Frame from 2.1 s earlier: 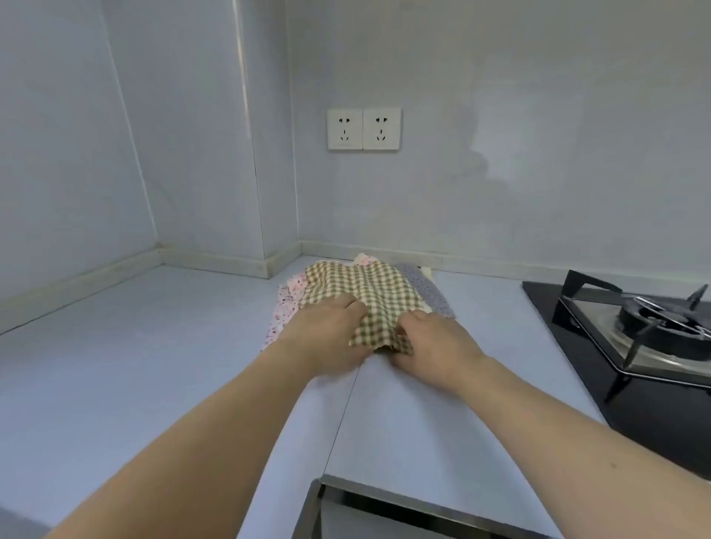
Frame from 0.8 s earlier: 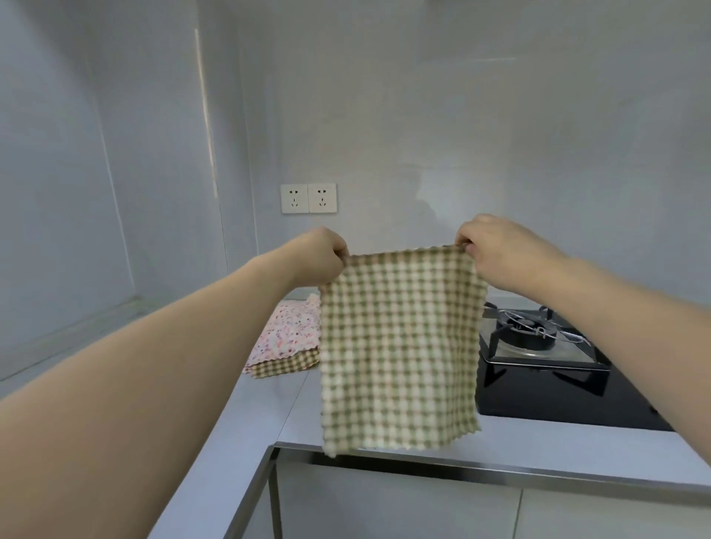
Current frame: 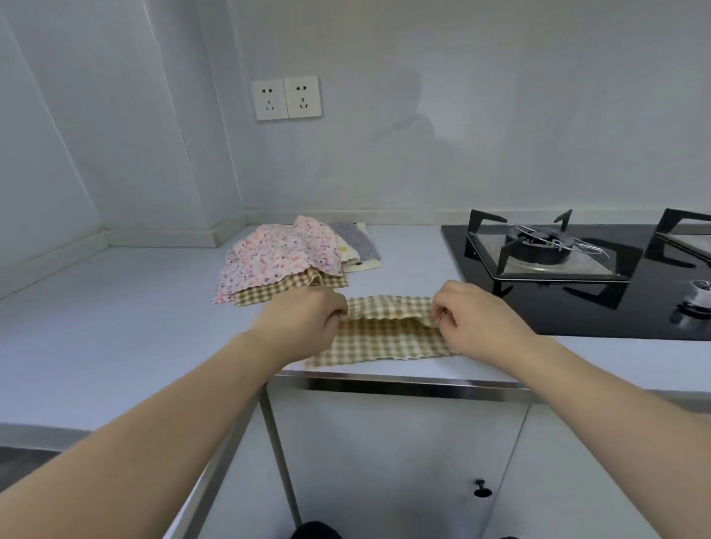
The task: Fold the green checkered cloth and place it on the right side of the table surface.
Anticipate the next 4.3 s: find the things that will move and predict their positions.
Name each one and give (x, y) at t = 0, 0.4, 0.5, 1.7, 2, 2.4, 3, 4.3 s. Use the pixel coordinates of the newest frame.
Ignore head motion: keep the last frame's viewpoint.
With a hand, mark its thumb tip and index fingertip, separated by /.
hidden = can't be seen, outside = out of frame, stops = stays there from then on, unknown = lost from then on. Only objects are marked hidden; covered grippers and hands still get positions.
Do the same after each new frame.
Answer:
green checkered cloth: (386, 328) (389, 328) (388, 329) (398, 296) (401, 294) (396, 322) (385, 309) (372, 307)
left hand: (333, 308)/(342, 316) (312, 355)/(338, 344) (313, 359)/(340, 352) (320, 269)/(311, 274) (317, 259)/(305, 253) (322, 279)/(324, 286) (327, 281)/(329, 288) (318, 325)/(342, 305)
right hand: (448, 312)/(435, 318) (463, 338)/(446, 341) (461, 346)/(445, 340) (475, 256)/(483, 262) (486, 257)/(493, 261) (472, 266)/(475, 276) (437, 271)/(433, 267) (342, 361)/(362, 342)

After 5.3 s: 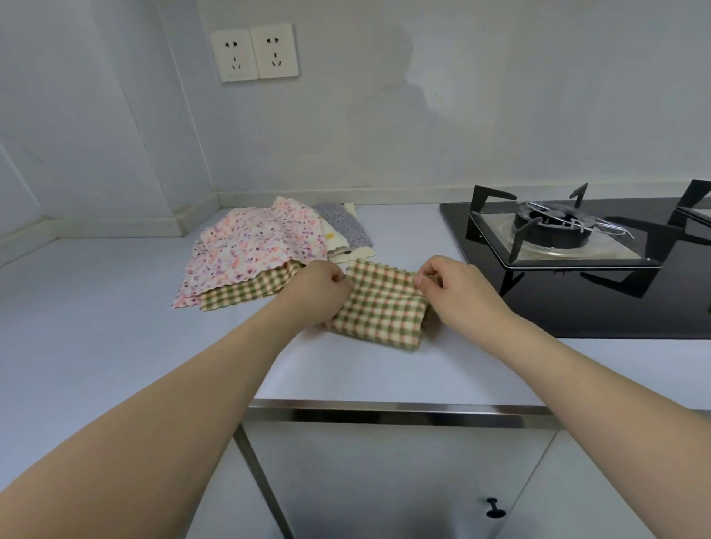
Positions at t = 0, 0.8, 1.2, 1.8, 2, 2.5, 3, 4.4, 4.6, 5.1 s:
green checkered cloth: (381, 303) (394, 305) (394, 304) (398, 284) (403, 281) (403, 264) (481, 147) outside outside outside
left hand: (351, 279)/(340, 292) (420, 324)/(384, 312) (426, 337)/(392, 316) (379, 251)/(382, 257) (383, 233)/(386, 241) (370, 220)/(372, 245) (445, 98)/(445, 119) outside outside outside
right hand: (416, 275)/(418, 284) (416, 293)/(430, 295) (419, 291)/(440, 292) (434, 244)/(445, 221) (432, 247)/(415, 266) (438, 225)/(432, 249) (520, 102)/(509, 132) outside outside outside

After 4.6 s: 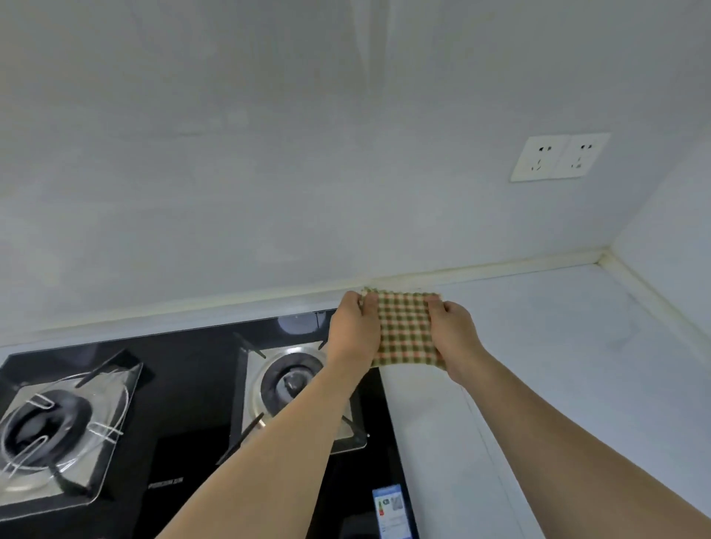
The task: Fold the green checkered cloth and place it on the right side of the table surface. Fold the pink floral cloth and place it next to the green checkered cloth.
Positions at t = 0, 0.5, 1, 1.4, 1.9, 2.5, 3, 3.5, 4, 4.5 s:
green checkered cloth: (404, 328) (404, 317) (404, 311) (410, 311) (397, 308) (397, 308) (397, 308) hidden hidden hidden
left hand: (368, 291)/(368, 314) (381, 291)/(379, 305) (381, 292)/(377, 296) (386, 294)/(376, 295) (367, 313)/(363, 297) (108, 342)/(112, 306) outside outside outside outside
right hand: (435, 295)/(420, 314) (425, 297)/(422, 305) (424, 296)/(425, 297) (427, 294)/(426, 288) (416, 312)/(416, 286) (153, 343)/(168, 302) outside outside outside outside

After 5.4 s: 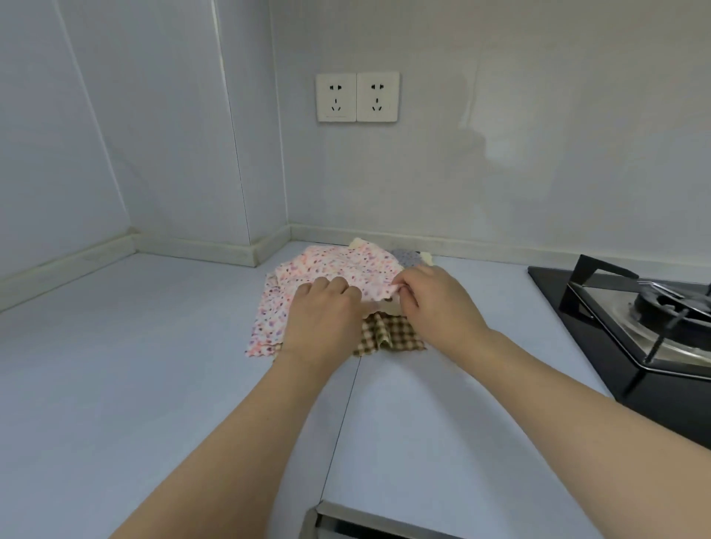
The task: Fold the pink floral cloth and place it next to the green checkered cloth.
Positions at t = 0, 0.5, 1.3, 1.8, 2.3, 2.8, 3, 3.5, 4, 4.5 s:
pink floral cloth: (336, 272) (479, 331) (498, 422) (501, 433) (509, 441) (521, 431) (535, 447) (542, 432) (514, 415) (550, 427)
left hand: (348, 311)/(344, 320) (465, 155)/(475, 189) (420, 291)/(415, 293) (399, 422)/(414, 423) (441, 474)/(438, 472) (428, 403)/(431, 420) (465, 430)/(438, 429) (500, 333)/(475, 352) (509, 316)/(483, 338) (466, 345)/(451, 363)
right hand: (403, 284)/(395, 282) (652, 190)/(676, 205) (614, 288)/(568, 291) (598, 414)/(566, 409) (597, 489)/(573, 438) (602, 434)/(597, 444) (616, 454)/(602, 455) (677, 423)/(621, 424) (641, 453)/(625, 454) (694, 415)/outside

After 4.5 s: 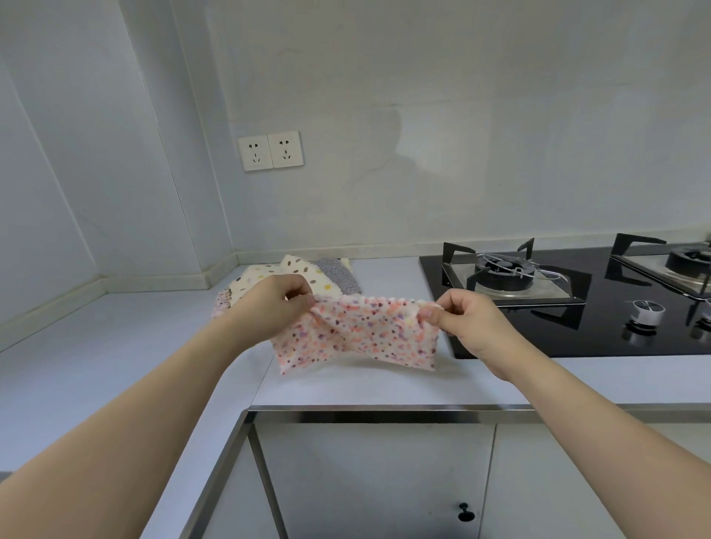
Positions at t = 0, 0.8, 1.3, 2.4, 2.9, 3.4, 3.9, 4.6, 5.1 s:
pink floral cloth: (358, 330) (391, 340) (364, 348) (367, 341) (361, 343) (348, 351) (360, 337) (381, 339) (378, 344)
left hand: (313, 297)/(308, 308) (338, 316)/(333, 330) (315, 330)/(321, 323) (369, 350)/(359, 324) (334, 354)/(328, 331) (295, 404)/(308, 375) (337, 318)/(322, 326) (388, 341)/(371, 343) (371, 336)/(365, 347)
right hand: (416, 308)/(429, 320) (452, 277)/(443, 283) (405, 300)/(401, 294) (385, 311)/(389, 299) (388, 325)/(394, 305) (337, 384)/(361, 393) (390, 312)/(394, 324) (392, 321)/(402, 325) (392, 323)/(403, 321)

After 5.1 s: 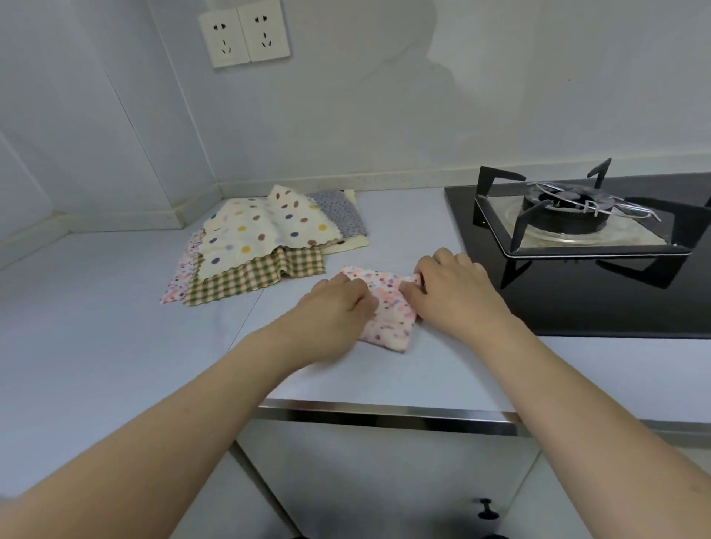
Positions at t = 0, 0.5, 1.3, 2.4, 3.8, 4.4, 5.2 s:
pink floral cloth: (384, 308) (364, 301) (372, 276) (544, 154) outside outside outside
left hand: (374, 299)/(365, 315) (357, 257)/(335, 255) (341, 240)/(344, 255) (500, 110)/(501, 129) outside outside outside
right hand: (405, 279)/(421, 275) (393, 268)/(393, 249) (401, 243)/(399, 266) (608, 106)/(595, 141) outside outside outside

